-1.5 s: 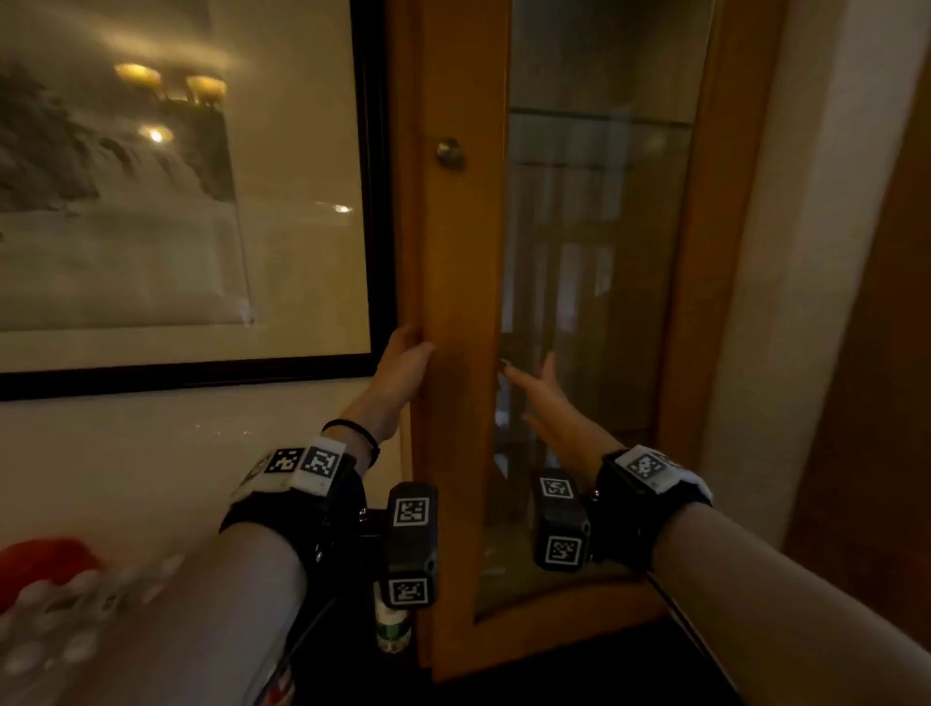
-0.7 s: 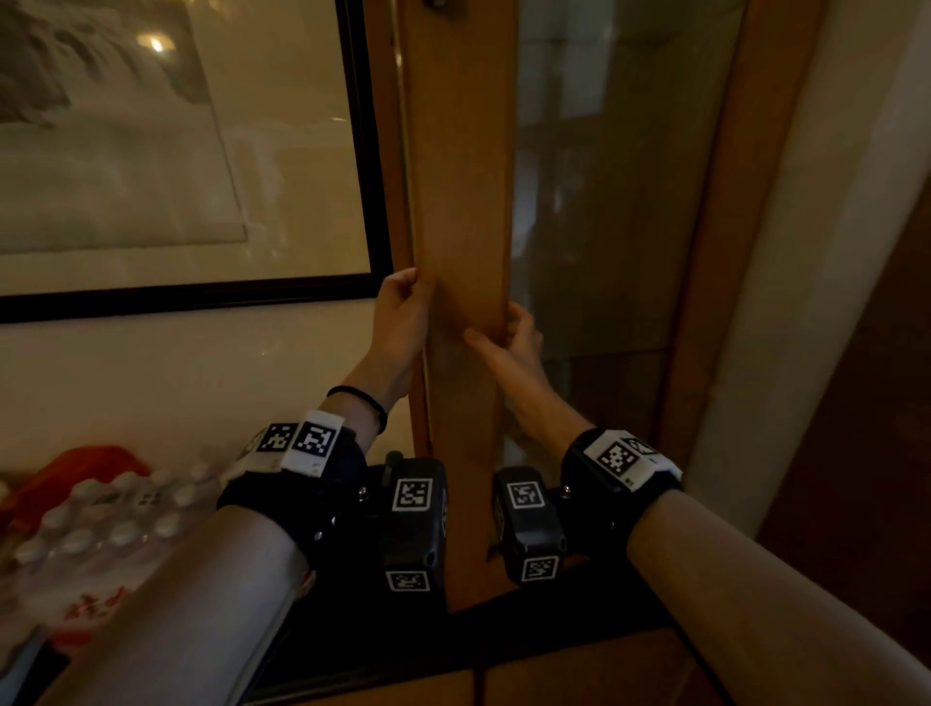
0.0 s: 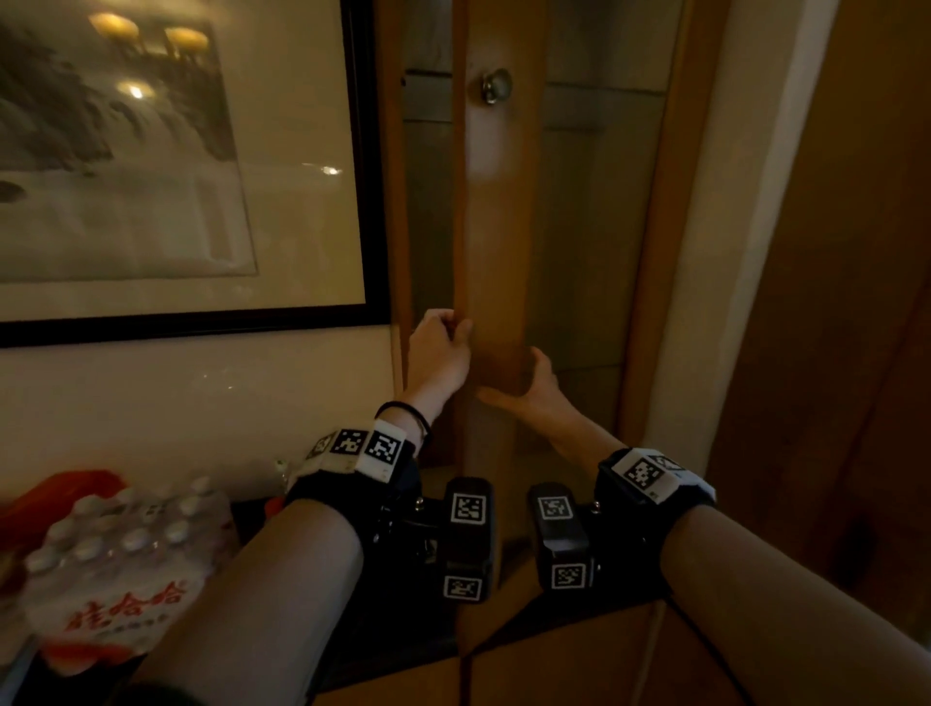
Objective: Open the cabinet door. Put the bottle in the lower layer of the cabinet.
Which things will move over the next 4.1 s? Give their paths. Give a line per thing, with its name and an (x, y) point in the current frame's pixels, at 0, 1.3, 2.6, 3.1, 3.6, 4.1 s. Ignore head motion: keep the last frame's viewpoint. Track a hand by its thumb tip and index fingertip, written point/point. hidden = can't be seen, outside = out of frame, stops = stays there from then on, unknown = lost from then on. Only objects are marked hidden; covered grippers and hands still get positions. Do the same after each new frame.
wood-framed glass cabinet door: (567, 277) (613, 316) (777, 317) (785, 364) (694, 460) (694, 460)
left hand: (465, 313)/(456, 310) (712, 392)/(690, 359) outside outside (619, 469)/(639, 466) (266, 487)/(280, 476)
right hand: (465, 385)/(532, 342) (640, 438)/(670, 373) outside outside (689, 488)/(735, 466) (320, 518)/(321, 517)

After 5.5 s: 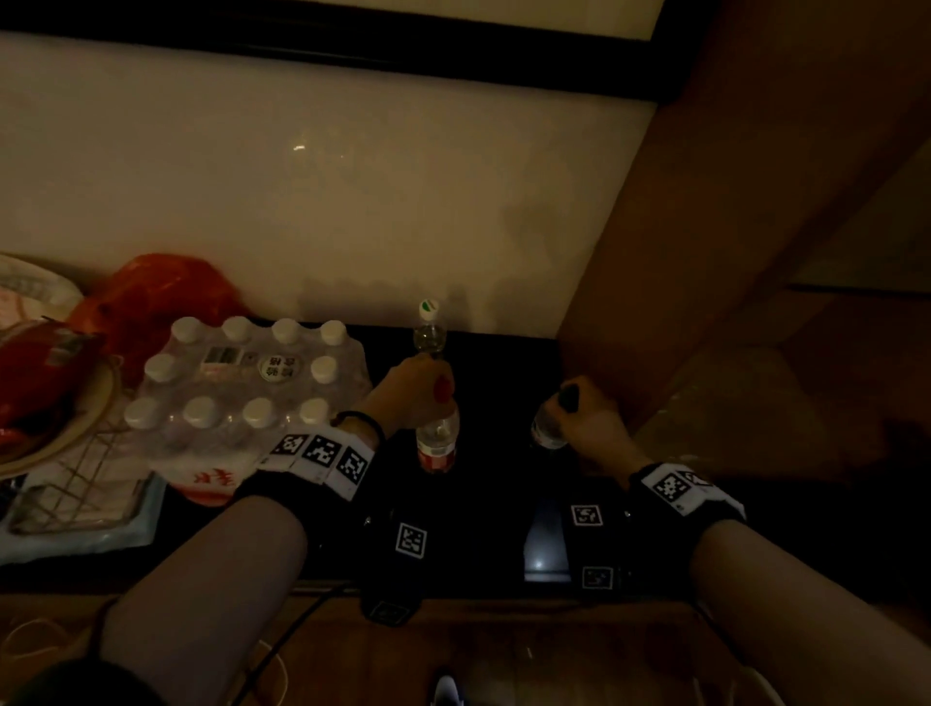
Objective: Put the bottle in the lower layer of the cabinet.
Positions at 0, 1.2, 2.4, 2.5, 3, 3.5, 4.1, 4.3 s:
red-capped bottle with red label: (436, 429) (561, 564) (688, 369) (674, 369) (667, 363) (670, 334) (667, 360) (667, 360)
clear green-capped bottle: (554, 419) (672, 606) (758, 411) (762, 409) (781, 395) stops
left hand: (452, 404)/(447, 395) (611, 554)/(586, 534) (726, 326)/(718, 302) (715, 326)/(702, 302) (705, 325)/(687, 304) (742, 358)/(707, 314) (663, 466)/(664, 470) (547, 384)/(557, 379)
right hand: (551, 403)/(564, 396) (685, 557)/(709, 554) (804, 367)/(806, 360) (809, 365)/(812, 359) (834, 361)/(833, 348) (805, 409)/(803, 402) (674, 470)/(669, 475) (613, 472)/(607, 479)

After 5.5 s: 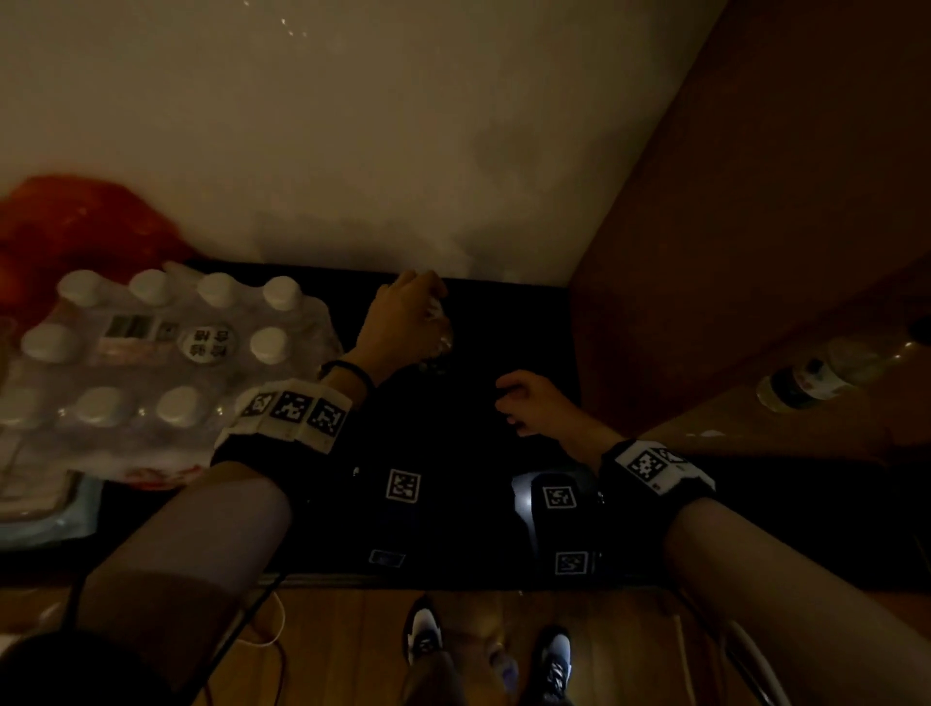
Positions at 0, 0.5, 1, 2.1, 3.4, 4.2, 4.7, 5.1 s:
small white-capped bottle: (433, 332) (551, 468) (738, 500) (716, 362) stops
left hand: (447, 322)/(444, 297) (616, 388)/(606, 362) (787, 350)/(777, 323) (732, 336)/(730, 304) outside outside (515, 691)/(516, 668) (522, 689)/(529, 683)
right hand: (496, 401)/(495, 384) (539, 496)/(535, 436) (737, 538)/(733, 490) (731, 423)/(724, 403) outside outside outside outside

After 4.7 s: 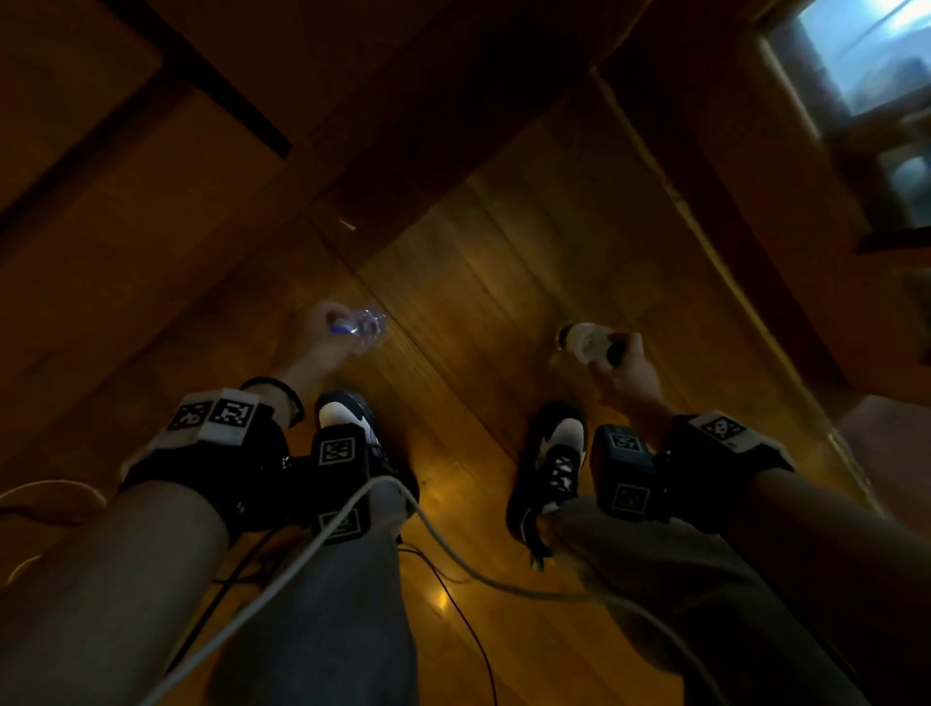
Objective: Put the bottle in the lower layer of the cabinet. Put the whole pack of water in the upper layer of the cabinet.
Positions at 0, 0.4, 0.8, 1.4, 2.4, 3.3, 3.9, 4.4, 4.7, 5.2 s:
blue-capped bottle with blue label: (359, 326) (356, 329) (275, 266) hidden hidden hidden hidden hidden hidden hidden
cloudy green-capped bottle: (589, 344) (585, 351) (652, 349) hidden hidden hidden hidden hidden hidden hidden
left hand: (358, 346)/(350, 317) (355, 336)/(347, 322) (253, 239)/(234, 217) unknown
right hand: (578, 350)/(606, 340) (601, 358)/(609, 349) (671, 336)/(670, 288) unknown

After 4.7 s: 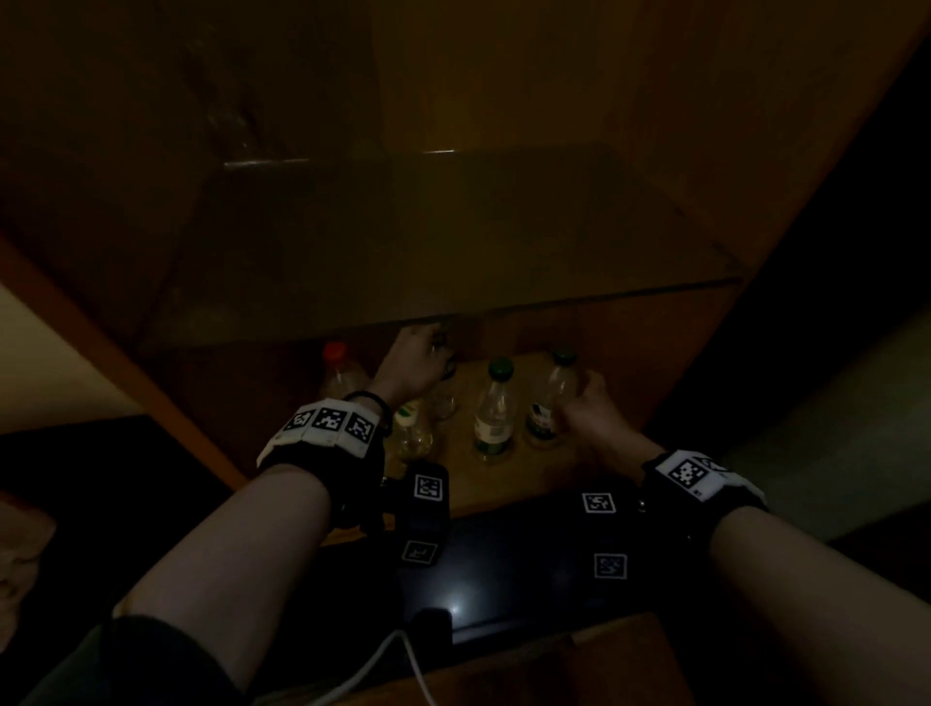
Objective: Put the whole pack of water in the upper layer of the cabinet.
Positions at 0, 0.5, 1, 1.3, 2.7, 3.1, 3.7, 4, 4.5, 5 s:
blue-capped bottle with blue label: (442, 381) (434, 360) stops
shrink-wrapped pack of water bottles: (22, 560) (22, 560) (22, 560) (22, 560) outside outside (16, 613) (87, 615) (211, 601) (247, 602)
left hand: (447, 351)/(451, 349) (304, 493)/(329, 489) outside outside unknown
right hand: (553, 397)/(581, 374) (397, 538)/(394, 540) outside outside outside outside outside outside/(22, 645) (92, 703)/(175, 655) (131, 688)/(210, 658)

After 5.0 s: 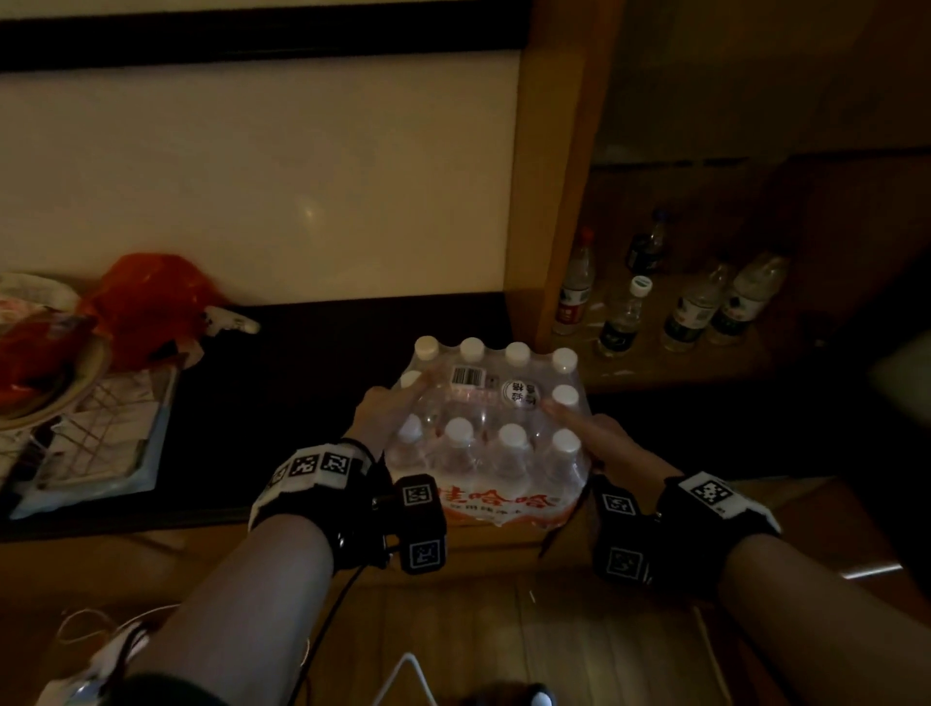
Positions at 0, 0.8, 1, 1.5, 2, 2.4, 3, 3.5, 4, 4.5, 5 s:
shrink-wrapped pack of water bottles: (487, 429) (512, 497) (559, 535) outside hidden hidden outside outside outside outside outside
left hand: (443, 365)/(413, 400) (434, 392)/(426, 419) (439, 426)/(453, 463) (603, 499)/(617, 532) outside/(929, 278) unknown
right hand: (536, 401)/(543, 415) (578, 462)/(586, 481) (661, 459)/(627, 479) (916, 536)/(861, 548) outside outside outside outside outside outside outside

